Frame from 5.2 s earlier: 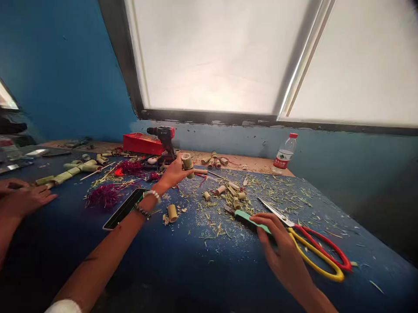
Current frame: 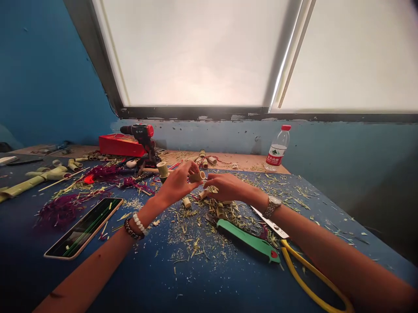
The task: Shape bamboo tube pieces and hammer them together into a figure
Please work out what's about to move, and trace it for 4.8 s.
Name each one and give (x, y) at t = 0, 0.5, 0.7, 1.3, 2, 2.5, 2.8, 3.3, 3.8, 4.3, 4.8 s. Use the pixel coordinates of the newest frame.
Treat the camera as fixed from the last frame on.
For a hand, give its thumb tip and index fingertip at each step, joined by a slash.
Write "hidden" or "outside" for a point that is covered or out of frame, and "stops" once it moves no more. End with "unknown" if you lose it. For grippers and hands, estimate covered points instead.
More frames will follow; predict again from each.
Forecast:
short wide bamboo tube: (197, 177) (196, 178) (195, 180) (198, 182) (195, 175) (198, 179) (200, 180) (203, 180) (205, 184) (204, 184) (209, 190)
small narrow bamboo tube: hidden (211, 169) (203, 175) (204, 179) (207, 202) stops
slim pale bamboo tube: hidden hidden hidden hidden (218, 190) (218, 190) (220, 186) (205, 177) (202, 182) (202, 180) (206, 185)
left hand: (203, 180)/(199, 172) (198, 181)/(193, 174) (198, 181)/(195, 174) (198, 184)/(195, 179) (192, 177)/(191, 176) (196, 182)/(195, 179) (197, 183)/(196, 182) (199, 186)/(199, 182) (199, 188)/(199, 183) (200, 188)/(197, 186) (204, 193)/(200, 190)
right hand: (209, 193)/(205, 192) (212, 173)/(209, 170) (206, 177)/(203, 173) (204, 183)/(199, 179) (213, 179)/(218, 185) (215, 187)/(220, 190) (214, 184)/(220, 184) (204, 182)/(203, 179) (206, 185)/(201, 183) (201, 185)/(202, 177) (203, 191)/(205, 192)

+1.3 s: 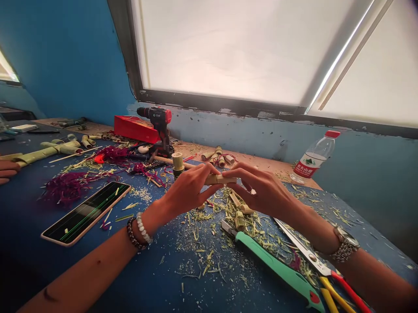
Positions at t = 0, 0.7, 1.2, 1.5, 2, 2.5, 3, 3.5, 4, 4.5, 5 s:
short wide bamboo tube: (211, 180) (208, 172) (211, 177) (213, 178) (217, 179) (219, 183) (217, 183) (222, 191) (221, 189) (221, 187) (217, 182)
small narrow bamboo tube: (226, 180) (223, 205) stops
slim pale bamboo tube: hidden (239, 195) (239, 195) (243, 191) (232, 178) (229, 184) (229, 182) (233, 189) (228, 185) (230, 183) (225, 178)
left hand: (222, 185)/(218, 179) (213, 175)/(212, 173) (218, 182)/(216, 178) (219, 183)/(216, 181) (221, 187)/(220, 182) (221, 190)/(221, 184) (223, 191)/(217, 186) (228, 197)/(220, 193) (227, 196)/(218, 193) (226, 195)/(220, 187) (223, 190)/(209, 178)
right hand: (230, 185)/(224, 180) (235, 181)/(239, 189) (234, 190)/(239, 194) (235, 187)/(240, 188) (228, 184)/(227, 180) (232, 188)/(224, 185) (227, 188)/(226, 177) (229, 195)/(227, 196) (228, 185)/(239, 197) (229, 172)/(233, 201) (234, 177)/(218, 170)

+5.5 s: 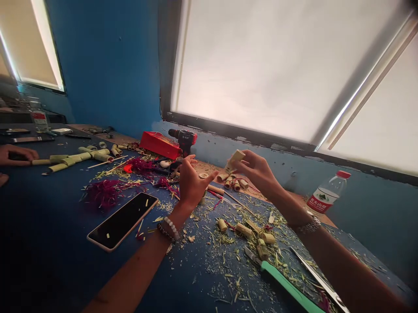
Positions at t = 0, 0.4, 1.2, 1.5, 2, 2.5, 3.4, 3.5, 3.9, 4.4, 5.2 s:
thick jointed bamboo tube with dark band: (202, 181) (212, 183) (238, 206) (239, 215) (242, 223) (239, 223) (239, 213) (238, 211) (239, 213) (242, 216) (240, 216)
short wide bamboo tube: (236, 159) (230, 166) (277, 201) (288, 218) hidden hidden hidden hidden hidden hidden hidden
slim pale bamboo tube: (229, 170) (221, 174) (256, 205) (263, 213) (269, 221) (272, 222) (270, 211) (272, 206) (266, 213) stops
left hand: (217, 173)/(197, 159) (221, 186)/(214, 182) (253, 214)/(244, 207) (259, 222)/(249, 210) (265, 233)/(256, 221) (264, 233)/(252, 222) (263, 222)/(254, 211) (261, 220)/(252, 211) (263, 223)/(253, 212) (263, 228)/(250, 216) (265, 230)/(250, 215)
right hand: (231, 163)/(232, 161) (226, 167)/(228, 163) (269, 211)/(272, 197) (277, 225)/(268, 221) (284, 230)/(276, 233) (281, 227)/(280, 235) (273, 217)/(272, 216) (274, 214)/(268, 210) (272, 219)/(264, 216) (272, 221)/(268, 226) (273, 224)/(273, 230)

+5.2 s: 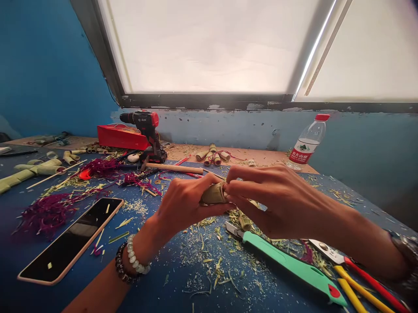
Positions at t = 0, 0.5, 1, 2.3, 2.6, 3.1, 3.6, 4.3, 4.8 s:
thick jointed bamboo tube with dark band: (213, 195) (212, 193) (211, 194) (203, 187) (208, 196) (212, 196) (213, 195) (212, 192) (205, 205)
short wide bamboo tube: hidden (249, 186) (241, 186) (230, 177) (234, 191) hidden hidden hidden (239, 192)
slim pale bamboo tube: (227, 189) (229, 188) (225, 188) hidden (217, 190) hidden hidden hidden (224, 191)
left hand: (233, 206)/(216, 193) (227, 198)/(217, 186) (221, 196)/(223, 187) (218, 179)/(218, 190) (210, 174)/(219, 195) (212, 182)/(216, 196) (208, 178)/(215, 190) (212, 176)/(218, 187) (204, 166)/(229, 192)
right hand: (236, 200)/(236, 207) (229, 191)/(235, 191) (234, 198)/(227, 180) (226, 187)/(217, 183) (226, 194)/(221, 196) (229, 196)/(221, 199) (222, 192)/(213, 197) (221, 191)/(214, 193) (214, 202)/(213, 191)

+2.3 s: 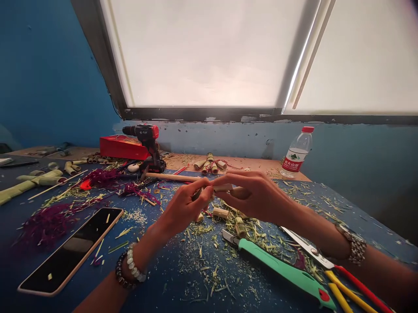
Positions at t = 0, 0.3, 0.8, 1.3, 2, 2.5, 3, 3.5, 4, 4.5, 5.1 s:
thick jointed bamboo tube with dark band: (199, 196) (204, 204) (208, 203) (208, 202) (207, 200) (202, 213) (202, 221) (195, 234) (192, 230) (192, 231) (227, 212)
short wide bamboo tube: (223, 186) (227, 198) hidden hidden hidden (232, 199) (232, 202) (225, 218) (212, 210) (227, 208) (258, 205)
slim pale bamboo tube: hidden (212, 198) hidden hidden hidden (219, 198) (219, 199) (208, 217) (198, 207) (206, 205) (247, 197)
left hand: (213, 187)/(213, 198) (206, 183)/(214, 202) (207, 190)/(212, 204) (203, 187)/(210, 198) (207, 186)/(213, 195) (200, 176)/(224, 200) (205, 182)/(225, 207) (202, 196)/(218, 212) (186, 199)/(201, 208) (190, 202)/(208, 220) (225, 206)/(220, 224)
right hand: (220, 195)/(212, 192) (220, 202)/(216, 203) (223, 204)/(215, 206) (216, 199)/(208, 204) (215, 199)/(209, 201) (209, 209)/(209, 199) (214, 211)/(212, 203) (203, 222)/(198, 210) (194, 218)/(190, 209) (203, 213)/(199, 207) (247, 204)/(241, 195)

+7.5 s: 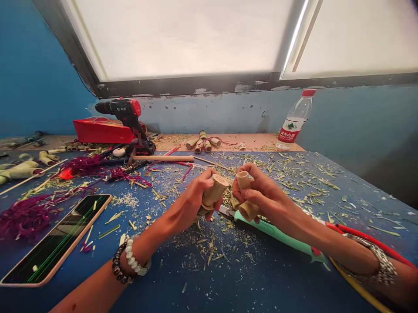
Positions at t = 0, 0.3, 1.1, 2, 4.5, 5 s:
thick jointed bamboo tube with dark band: (212, 194) (222, 196) (203, 208) (146, 211) hidden hidden
short wide bamboo tube: (249, 209) (248, 221) (262, 223) (192, 214) hidden hidden
slim pale bamboo tube: (244, 182) (243, 191) (264, 191) hidden hidden hidden
left hand: (215, 179)/(219, 191) (227, 185)/(226, 191) (199, 192)/(221, 178) (154, 216)/(149, 192) unknown
right hand: (237, 187)/(238, 182) (226, 195)/(225, 184) (243, 191)/(237, 175) (173, 221)/(178, 207) unknown

